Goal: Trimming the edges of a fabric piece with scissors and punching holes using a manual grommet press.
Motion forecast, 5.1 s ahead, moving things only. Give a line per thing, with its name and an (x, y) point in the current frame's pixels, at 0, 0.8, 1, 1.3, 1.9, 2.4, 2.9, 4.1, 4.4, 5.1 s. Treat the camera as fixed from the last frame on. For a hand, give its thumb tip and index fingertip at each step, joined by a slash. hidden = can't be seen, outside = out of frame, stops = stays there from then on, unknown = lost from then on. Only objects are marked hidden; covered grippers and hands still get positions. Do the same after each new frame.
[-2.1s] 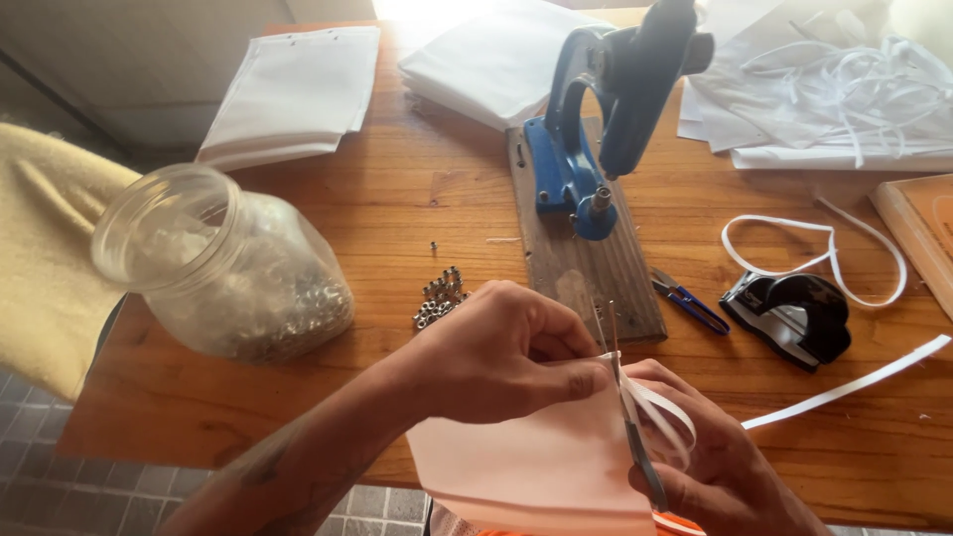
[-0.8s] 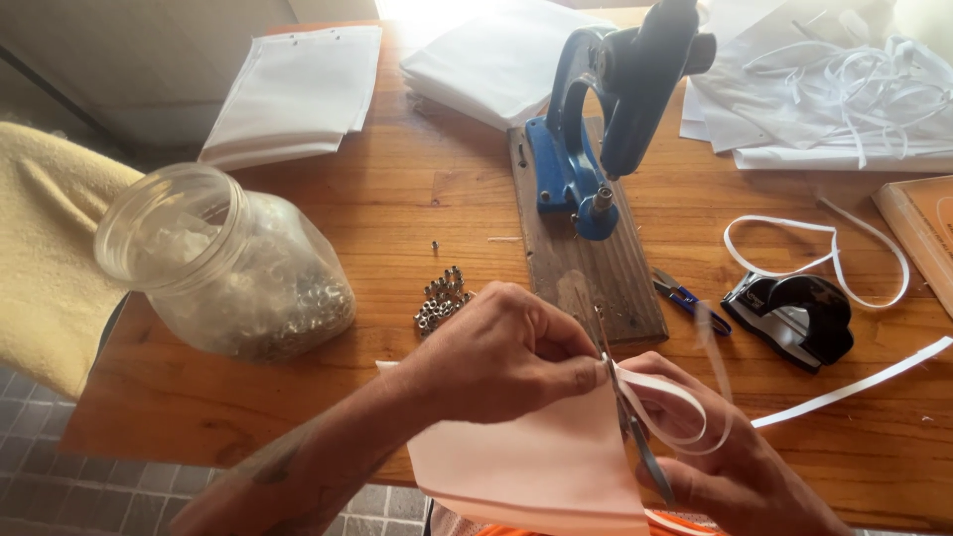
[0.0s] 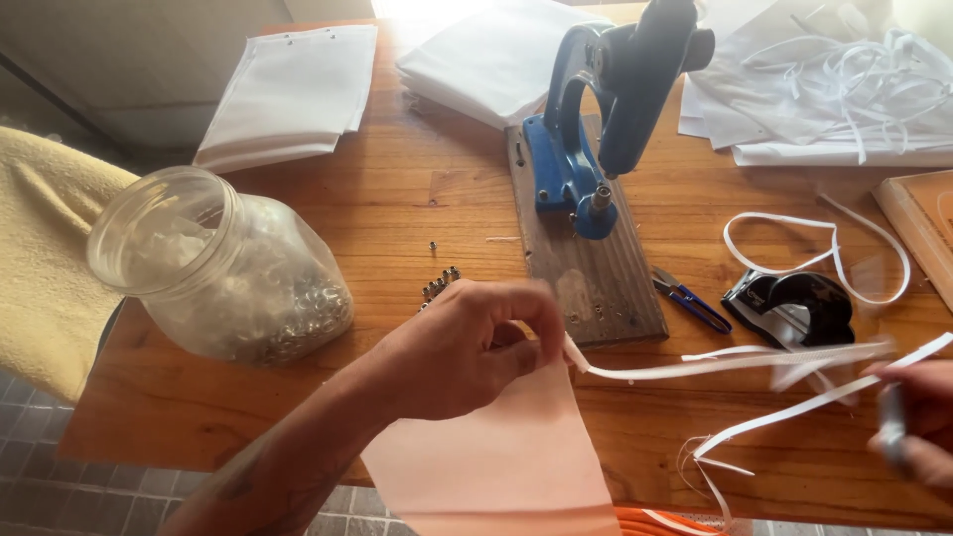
gray-handled scissors: (893, 424) (698, 442) (633, 448) (628, 442) (628, 437) (631, 418) (632, 413) (639, 392) (636, 397) (643, 403)
white fabric bag with grommets: (499, 454) (504, 444) (507, 451) (508, 464) (543, 454) (564, 455) (577, 457) (593, 455) (592, 459) (576, 452)
thin white fabric offcut: (737, 362) (691, 366) (626, 431) (627, 390) (638, 369) (654, 411) (658, 418) (658, 359) (665, 416) (674, 424)
left hand: (546, 355)/(550, 361) (557, 361)/(597, 349) (571, 375)/(613, 359) (584, 388)/(637, 310) (593, 379)/(586, 308) (595, 382)/(572, 320) (606, 379)/(562, 329) (609, 379)/(573, 337) (613, 384)/(617, 376) (598, 380)/(596, 357)
right hand: (873, 442)/(862, 383) (789, 530)/(720, 466) (678, 518)/(636, 456) (642, 510)/(602, 433) (632, 489)/(619, 399) (640, 481)/(627, 392) (650, 481)/(627, 389) (658, 448)/(628, 371) (652, 455)/(624, 372) (663, 467)/(640, 388)

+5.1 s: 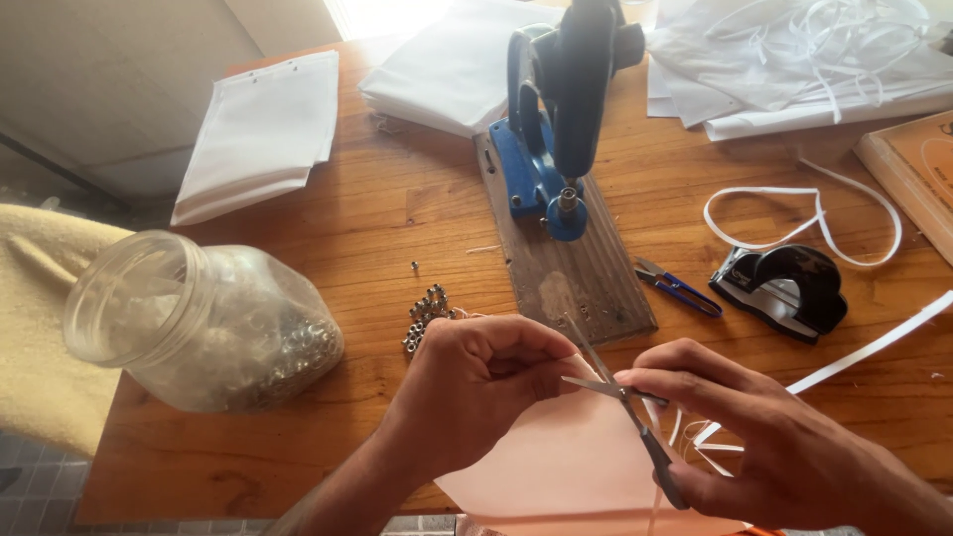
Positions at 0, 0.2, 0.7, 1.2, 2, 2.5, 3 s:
gray-handled scissors: (627, 402) (625, 404) (621, 396) (630, 399) (680, 378) (765, 354) (757, 349)
white fabric bag with grommets: (563, 462) (565, 465) (566, 461) (567, 461) (578, 445) (544, 427) (544, 388)
thin white fabric offcut: (660, 420) (658, 419) (655, 418) (659, 421) (655, 409) (669, 387) (701, 281)
left hand: (578, 385)/(574, 362) (584, 393)/(577, 370) (580, 389)/(574, 369) (575, 380)/(567, 362) (569, 349)/(561, 338) (517, 372)/(512, 347) (528, 257)/(501, 267)
right hand: (655, 465)/(621, 387) (652, 463)/(613, 383) (646, 461)/(609, 378) (657, 460)/(621, 381) (680, 415)/(653, 360) (704, 369)/(695, 353) (766, 335)/(750, 316)

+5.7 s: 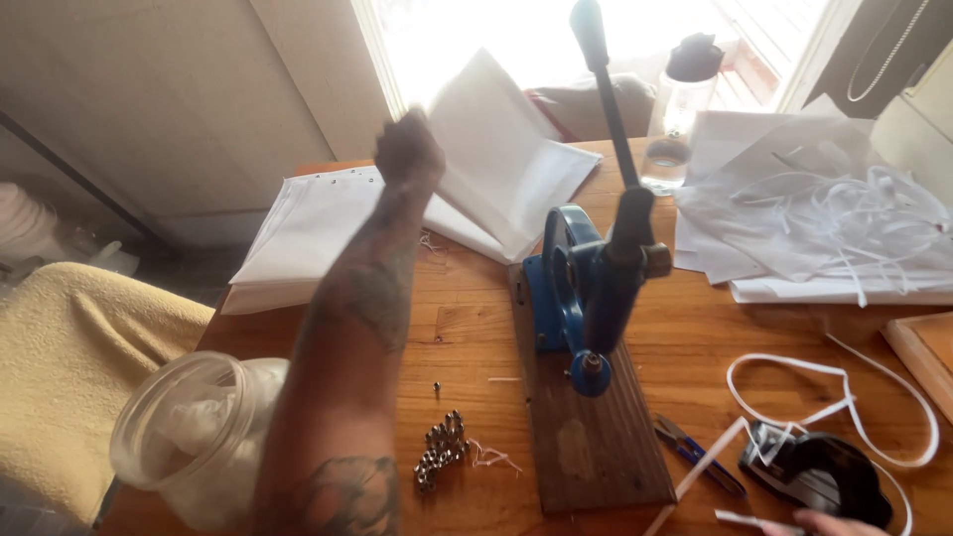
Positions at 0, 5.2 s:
plain white fabric bag: (491, 149) outside
left hand: (421, 141)/(418, 134) outside/(435, 486)

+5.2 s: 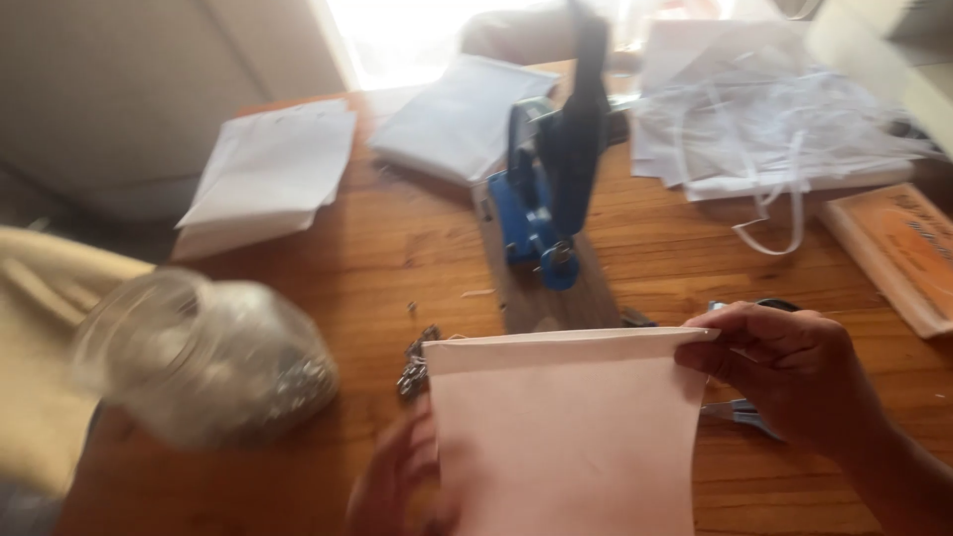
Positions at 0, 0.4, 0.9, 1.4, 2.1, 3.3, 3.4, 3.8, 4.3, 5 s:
plain white fabric bag: (569, 432) (579, 446) (596, 471) (606, 482) (628, 485) (625, 484) (628, 480) (617, 475) (618, 479) (582, 491)
left hand: (456, 487)/(420, 392) (472, 380)/(476, 377) (482, 418)/(456, 384) (536, 445)/(527, 423) (626, 517)/(621, 502) outside outside/(606, 531) (610, 529)/(610, 520) (639, 523)/outside outside
right hand: (691, 358)/(689, 343) (695, 357)/(676, 346) (726, 415)/(721, 359) (689, 516)/(710, 468) outside/(644, 520) outside/(632, 527) outside/(632, 518) outside/(611, 527) outside outside

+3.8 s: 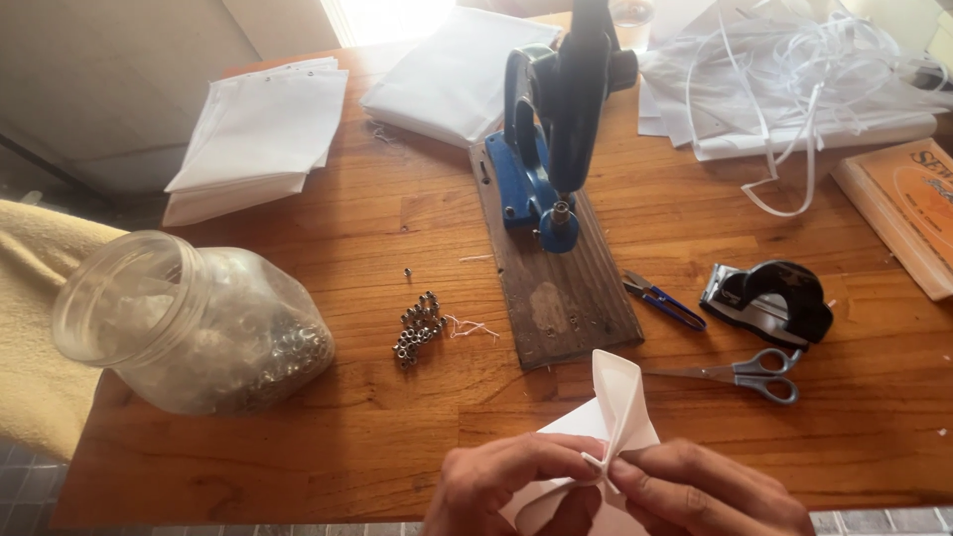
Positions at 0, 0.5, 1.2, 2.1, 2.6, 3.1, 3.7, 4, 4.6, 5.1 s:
plain white fabric bag: (608, 435) (604, 437) (570, 450) (592, 465) (593, 468) (605, 469) (612, 467) (604, 460) (602, 472) (593, 474)
left hand: (598, 487)/(599, 478) (625, 481)/(602, 495) (625, 507)/(618, 499) (615, 497)/(598, 507) (595, 491)/(581, 497) (539, 485)/(543, 469) (523, 480)/(512, 493) (523, 482)/(515, 462) (523, 519)/outside outside
right hand: (633, 518)/(600, 485) (651, 521)/(659, 508) (639, 506)/(648, 498) (677, 510)/(673, 491) (714, 485)/(722, 476) (759, 466)/(760, 451) (775, 465)/(793, 475) (753, 459)/(775, 457) (772, 515)/(811, 513) (767, 532)/outside

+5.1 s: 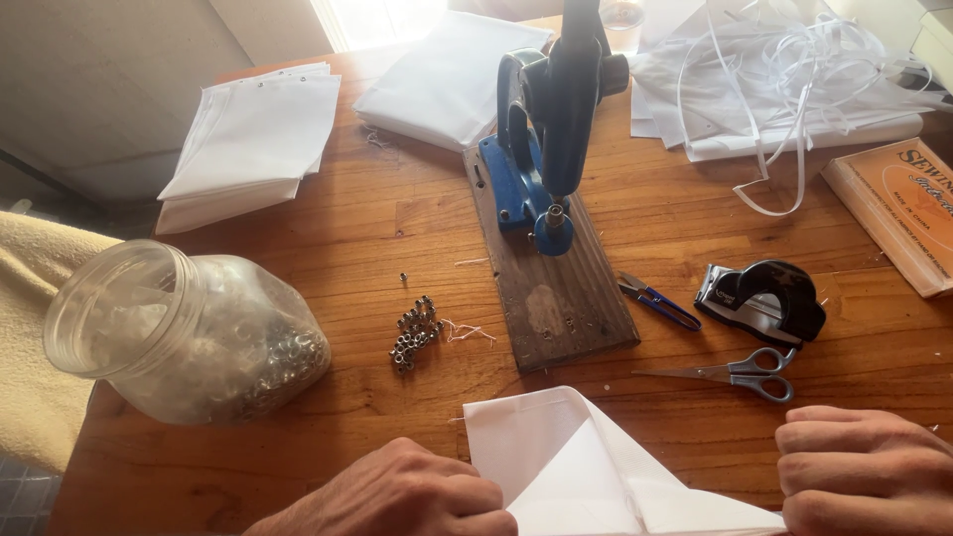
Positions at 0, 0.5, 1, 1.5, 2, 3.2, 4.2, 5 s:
plain white fabric bag: (593, 476) (590, 473) (636, 464) (632, 478) (593, 471) (606, 465) (610, 481) (616, 481)
black hole punch: (761, 301) (761, 301) (761, 301) (756, 306) (753, 299) (591, 298) (593, 396) (599, 391)
left hand: outside outside (518, 471)/(542, 439) (594, 433)/(588, 416) (498, 398)/(517, 369) (550, 405)/(538, 406) (548, 432)/(537, 445) (546, 419)/(547, 421)
right hand: (766, 530)/outside (759, 529)/(821, 524) (763, 438)/(733, 435) (737, 317)/(739, 282) (754, 320)/(736, 250) (635, 336)/(636, 266) (657, 439)/(664, 432) (660, 407)/(687, 413)

